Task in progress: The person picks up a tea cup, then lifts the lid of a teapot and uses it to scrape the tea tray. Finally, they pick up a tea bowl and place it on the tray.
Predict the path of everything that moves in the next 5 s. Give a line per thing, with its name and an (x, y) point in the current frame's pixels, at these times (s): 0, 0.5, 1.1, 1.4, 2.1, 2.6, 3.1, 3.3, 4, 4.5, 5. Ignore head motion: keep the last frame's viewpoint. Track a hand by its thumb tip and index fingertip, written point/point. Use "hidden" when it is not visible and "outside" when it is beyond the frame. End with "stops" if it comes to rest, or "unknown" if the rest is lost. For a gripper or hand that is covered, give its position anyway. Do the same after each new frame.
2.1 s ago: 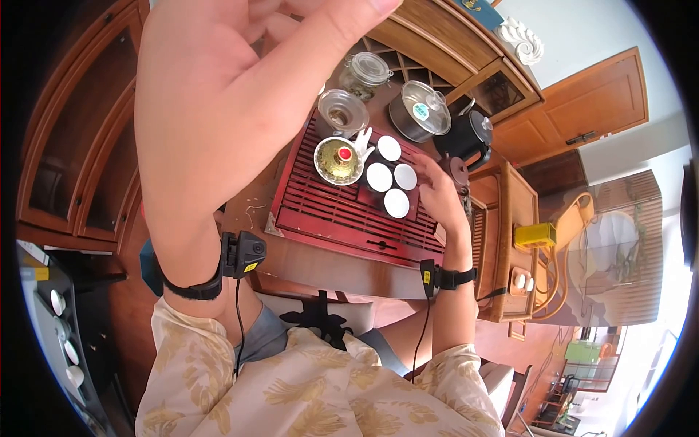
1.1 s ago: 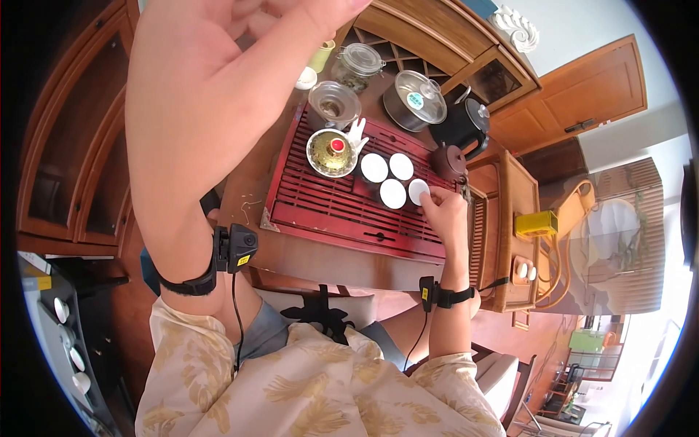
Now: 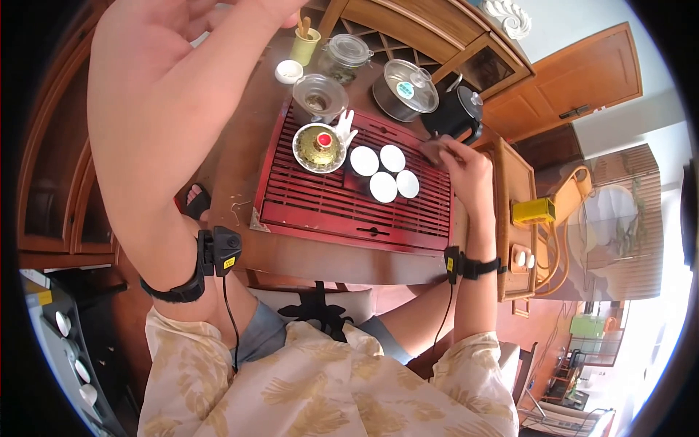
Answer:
small brown wooden coaster: (433, 152) (381, 122) (383, 126) (389, 125) stops
brown clay teapot: (443, 152) (443, 152) (443, 152) (443, 152) (443, 152) (443, 152) (477, 197) (482, 200) (465, 187) (460, 184) (487, 179)
left hand: outside outside outside outside outside outside outside outside outside (293, 3)/outside unknown
right hand: (444, 155)/(444, 143) (395, 121)/(392, 111) (392, 124)/(392, 111) (443, 125)/(449, 116) (465, 206)/(466, 200) (477, 211)/(464, 206) (493, 190)/(463, 177) (493, 187)/(466, 175) (449, 175)/(466, 164) (441, 172)/(467, 154) (462, 164)/(493, 144)

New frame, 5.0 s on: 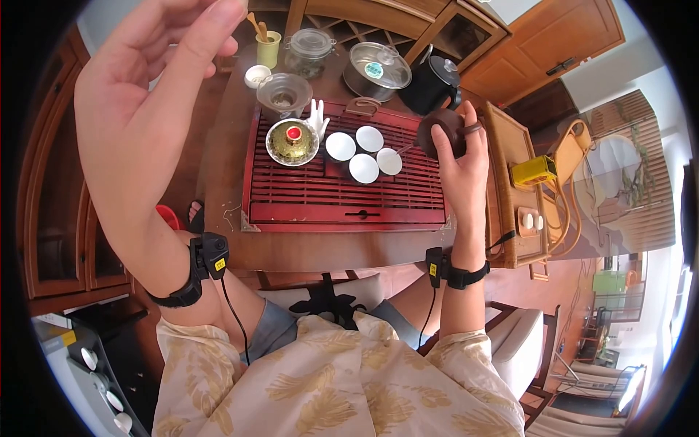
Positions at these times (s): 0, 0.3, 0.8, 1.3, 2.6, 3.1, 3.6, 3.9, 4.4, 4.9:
brown clay teapot: (442, 134) (426, 142) (423, 151) (427, 128) (406, 114) (405, 114) (411, 106) (403, 115) (403, 116) (398, 139)
right hand: (435, 130)/(465, 104) (418, 140)/(445, 113) (436, 137)/(430, 130) (448, 110)/(432, 104) (392, 109)/(408, 87) (392, 109)/(406, 86) (398, 102)/(413, 77) (391, 107)/(404, 89) (382, 119)/(414, 86) (385, 138)/(405, 104)

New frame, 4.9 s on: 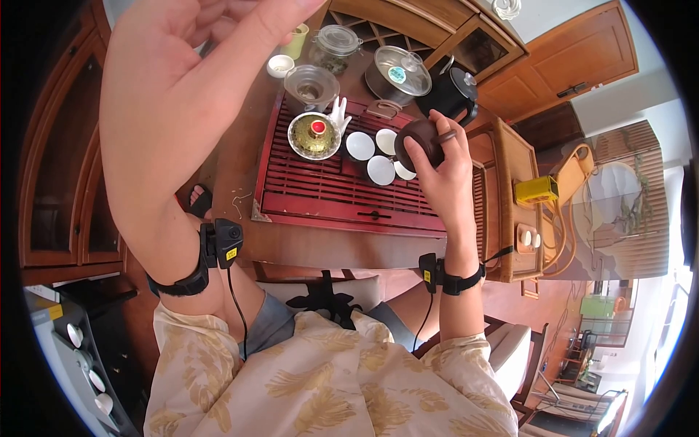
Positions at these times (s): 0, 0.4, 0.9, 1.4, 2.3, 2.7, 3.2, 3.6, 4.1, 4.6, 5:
brown clay teapot: (419, 145) (418, 144) (422, 145) (420, 145) (391, 123) (391, 121) (392, 122) (391, 122) (392, 122) (392, 117) (448, 132)
right hand: (410, 143)/(432, 113) (408, 142)/(431, 112) (400, 142)/(431, 115) (398, 147)/(432, 116) (382, 119)/(400, 94) (381, 117)/(400, 92) (379, 111)/(403, 89) (379, 109)/(403, 89) (379, 110)/(404, 89) (374, 118)/(404, 85) (466, 118)/(458, 111)

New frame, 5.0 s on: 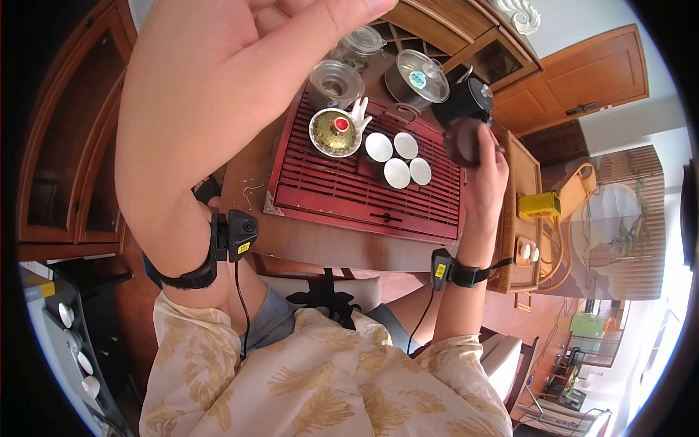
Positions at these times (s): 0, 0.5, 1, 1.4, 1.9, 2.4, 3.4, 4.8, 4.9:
brown clay teapot: (466, 142) (456, 152) stops
gold gaiwan lid with red knob: (336, 130) (336, 130) (336, 130) (336, 130) (336, 130) (336, 130) (339, 136) (336, 152) (326, 156)
patterned gaiwan tea bowl: (335, 134) (335, 134) (335, 134) (335, 134) (335, 134) (335, 134) (346, 139) (369, 179) (369, 179)
left hand: (370, 1)/outside (386, 29)/outside (388, 25)/outside (382, 35)/(386, 9) (431, 92)/(426, 77) (377, 123)/(377, 111) (358, 165)/(368, 125) (358, 158)/(352, 145) (348, 165)/(343, 151)
right hand: (485, 131)/(477, 122) (477, 142)/(465, 140) (480, 152)/(461, 154) (484, 160)/(480, 170) (516, 149)/(514, 177) (512, 160)/(519, 190) (560, 200)/(558, 225) (589, 224)/(576, 245) (589, 224)/(577, 245)

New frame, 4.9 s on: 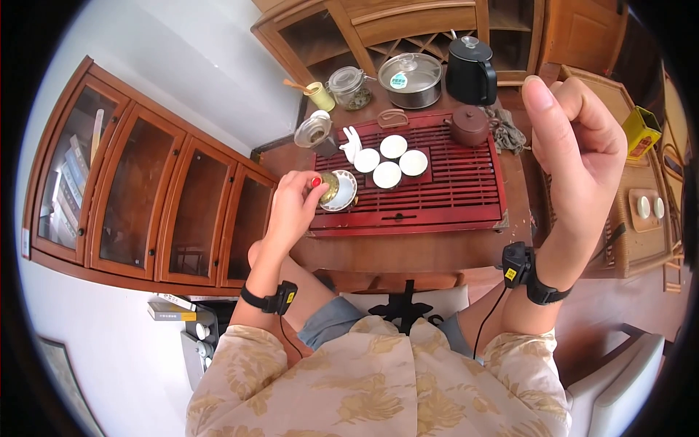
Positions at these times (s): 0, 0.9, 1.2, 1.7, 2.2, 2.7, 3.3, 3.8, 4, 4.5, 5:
gold gaiwan lid with red knob: (323, 186) (343, 193) (327, 186) (330, 182) (339, 188) (338, 188) (342, 191) (336, 181) (333, 179) (336, 178) (334, 186)
patterned gaiwan tea bowl: (339, 191) (339, 191) (339, 191) (339, 191) (339, 191) (339, 191) (339, 190) (332, 181) stops
left hand: (324, 186)/(318, 178) (344, 195)/(338, 183) (328, 187)/(322, 180) (331, 182)/(325, 176) (339, 189)/(332, 181) (338, 188)/(331, 182) (358, 203)/(350, 173) (353, 191)/(340, 163) (347, 184)/(334, 160) (335, 177)/(332, 165) (333, 183)/(330, 172)
right hand: (526, 83)/(552, 141) (510, 84)/(539, 135) (522, 79)/(546, 129) (522, 81)/(540, 127) (523, 82)/(538, 126) (517, 77)/(531, 121) (511, 78)/(531, 125) unknown

